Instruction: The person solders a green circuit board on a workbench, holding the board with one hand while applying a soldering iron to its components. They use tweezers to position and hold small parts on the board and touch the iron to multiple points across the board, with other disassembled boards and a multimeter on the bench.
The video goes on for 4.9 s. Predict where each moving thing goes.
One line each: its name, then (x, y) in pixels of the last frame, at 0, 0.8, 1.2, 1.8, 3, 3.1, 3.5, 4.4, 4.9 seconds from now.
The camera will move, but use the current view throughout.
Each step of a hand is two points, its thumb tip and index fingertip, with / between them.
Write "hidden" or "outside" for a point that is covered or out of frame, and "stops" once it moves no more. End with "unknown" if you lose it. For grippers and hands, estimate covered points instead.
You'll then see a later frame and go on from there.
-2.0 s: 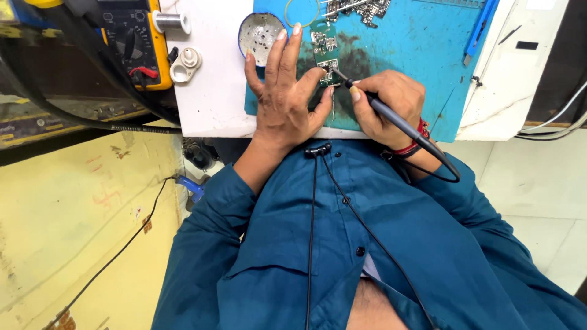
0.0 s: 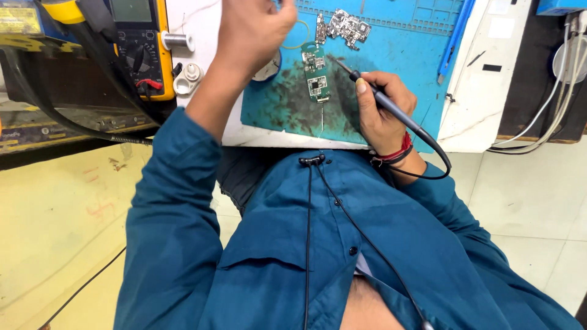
soldering iron: (388, 105) (386, 105) (385, 105) (384, 104) (380, 117) stops
metal tweezers: hidden (236, 65) (236, 64) (226, 66) (289, 81) stops
left hand: (285, 3)/outside (255, 62)/(251, 51) (257, 60)/(253, 49) (254, 64)/(249, 55) (307, 84)/(307, 79) stops
right hand: (361, 80)/(367, 78) (358, 84)/(364, 79) (356, 84)/(362, 79) (355, 84)/(362, 79) (346, 96)/(352, 98) stops

